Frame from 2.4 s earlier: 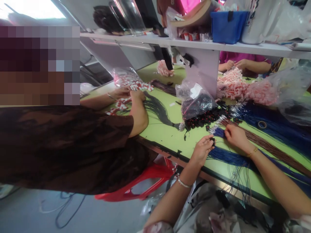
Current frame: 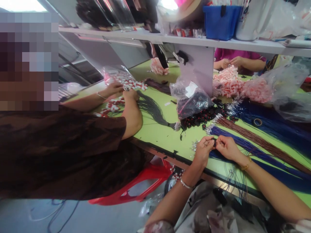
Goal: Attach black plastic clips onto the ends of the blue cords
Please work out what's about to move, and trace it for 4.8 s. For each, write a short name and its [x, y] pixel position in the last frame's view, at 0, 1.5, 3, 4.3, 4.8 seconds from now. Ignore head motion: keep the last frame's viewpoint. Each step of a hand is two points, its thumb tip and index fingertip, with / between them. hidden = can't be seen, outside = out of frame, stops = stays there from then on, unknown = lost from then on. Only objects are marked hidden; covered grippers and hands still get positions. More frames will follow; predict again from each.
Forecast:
black plastic clip: [214, 142] [219, 140] [220, 142] hidden hidden
left hand: [215, 141]/[213, 138] [218, 140]/[217, 135] [221, 142]/[219, 136] [211, 134]/[216, 132] [205, 131]/[203, 126]
right hand: [217, 144]/[219, 148] [225, 141]/[226, 143] [224, 143]/[226, 145] [221, 147]/[221, 149] [219, 143]/[220, 145]

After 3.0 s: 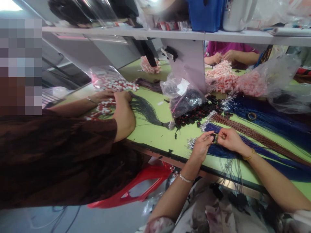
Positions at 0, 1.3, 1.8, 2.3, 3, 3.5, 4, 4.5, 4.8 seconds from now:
black plastic clip: hidden hidden [197, 125] [196, 134] [202, 138] [202, 139] [204, 140] [205, 140] [206, 138]
blue cord with metal tip: hidden hidden hidden [203, 137] [207, 140] [207, 141] [206, 143] [210, 143] [213, 144]
left hand: [215, 138]/[214, 133] [205, 131]/[210, 128] [200, 128]/[198, 123] [196, 136]/[195, 131] [201, 137]/[203, 132] [202, 138]/[204, 132] [206, 141]/[205, 134] stops
right hand: [219, 139]/[221, 141] [217, 143]/[216, 145] [214, 139]/[215, 141] [204, 137]/[206, 139] [211, 140]/[212, 144] [211, 141]/[212, 145] [208, 142]/[210, 146] [208, 143]/[211, 147] [222, 128]/[223, 129]

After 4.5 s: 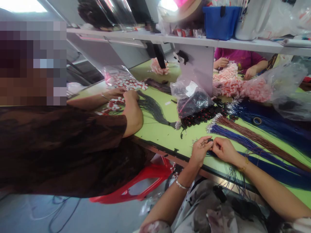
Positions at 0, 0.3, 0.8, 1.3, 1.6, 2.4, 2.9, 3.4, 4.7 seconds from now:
right hand: [213, 145]/[215, 149] [226, 131]/[227, 132] [220, 129]/[221, 132] [216, 140]/[219, 143] [215, 141]/[219, 144] [220, 134]/[220, 138] [229, 123]/[229, 123] [227, 118]/[228, 120] [220, 142]/[222, 145]

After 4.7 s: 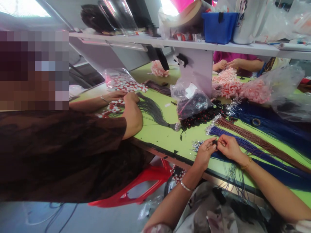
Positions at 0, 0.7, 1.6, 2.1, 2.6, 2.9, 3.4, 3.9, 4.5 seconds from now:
black plastic clip: hidden hidden hidden [194, 129] [210, 141] [211, 142] [212, 145] [210, 144] [211, 142]
blue cord with metal tip: hidden hidden hidden [213, 136] [215, 142] [215, 144] [215, 147] [213, 147] [218, 148]
left hand: [218, 146]/[216, 139] [250, 228]/outside [198, 129]/[199, 127] [198, 132]/[195, 129] [210, 141]/[211, 135] [210, 143]/[212, 137] [212, 146]/[212, 139] [212, 146]/[211, 139] [212, 143]/[211, 137]
right hand: [219, 144]/[222, 147] [222, 144]/[222, 146] [217, 138]/[217, 139] [215, 137]/[215, 139] [217, 145]/[219, 148] [218, 146]/[219, 149] [217, 146]/[218, 150] [214, 146]/[216, 149] [223, 132]/[224, 133]

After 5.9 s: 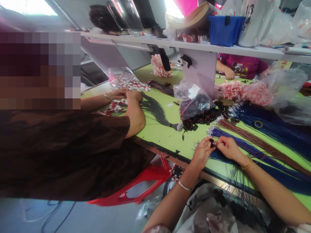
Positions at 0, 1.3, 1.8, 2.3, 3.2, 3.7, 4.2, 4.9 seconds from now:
black plastic clip: [212, 142] [214, 143] [214, 144] [216, 144] [215, 143] [216, 144] [218, 147] hidden
left hand: [213, 143]/[212, 139] [216, 142]/[214, 139] [215, 144]/[214, 141] [218, 143]/[216, 140] [216, 143]/[215, 139] [218, 145]/[216, 141] [220, 147]/[218, 143] outside/[273, 228]
right hand: [217, 144]/[220, 148] [230, 137]/[228, 138] [234, 126]/[236, 122] [238, 123]/[238, 125] [221, 144]/[223, 147] [221, 145]/[222, 148] [223, 145]/[224, 148] [245, 140]/[246, 142]

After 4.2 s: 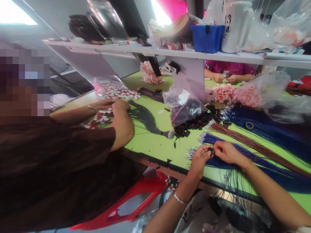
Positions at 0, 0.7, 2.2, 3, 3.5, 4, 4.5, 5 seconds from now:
black plastic clip: hidden hidden hidden [188, 139] [196, 147] [196, 150] [199, 151] [199, 153]
blue cord with metal tip: hidden hidden hidden [199, 148] [199, 150] [201, 152] [202, 153] [204, 155]
left hand: [212, 152]/[211, 148] outside/[269, 232] [187, 136]/[189, 132] [189, 141]/[187, 134] [195, 150]/[196, 144] [196, 152]/[196, 145] [200, 154]/[199, 146] [202, 154]/[200, 149]
right hand: [216, 150]/[217, 153] [238, 142]/[239, 144] [216, 155]/[216, 159] [201, 150]/[201, 152] [202, 152]/[202, 154] [204, 153]/[205, 158] stops

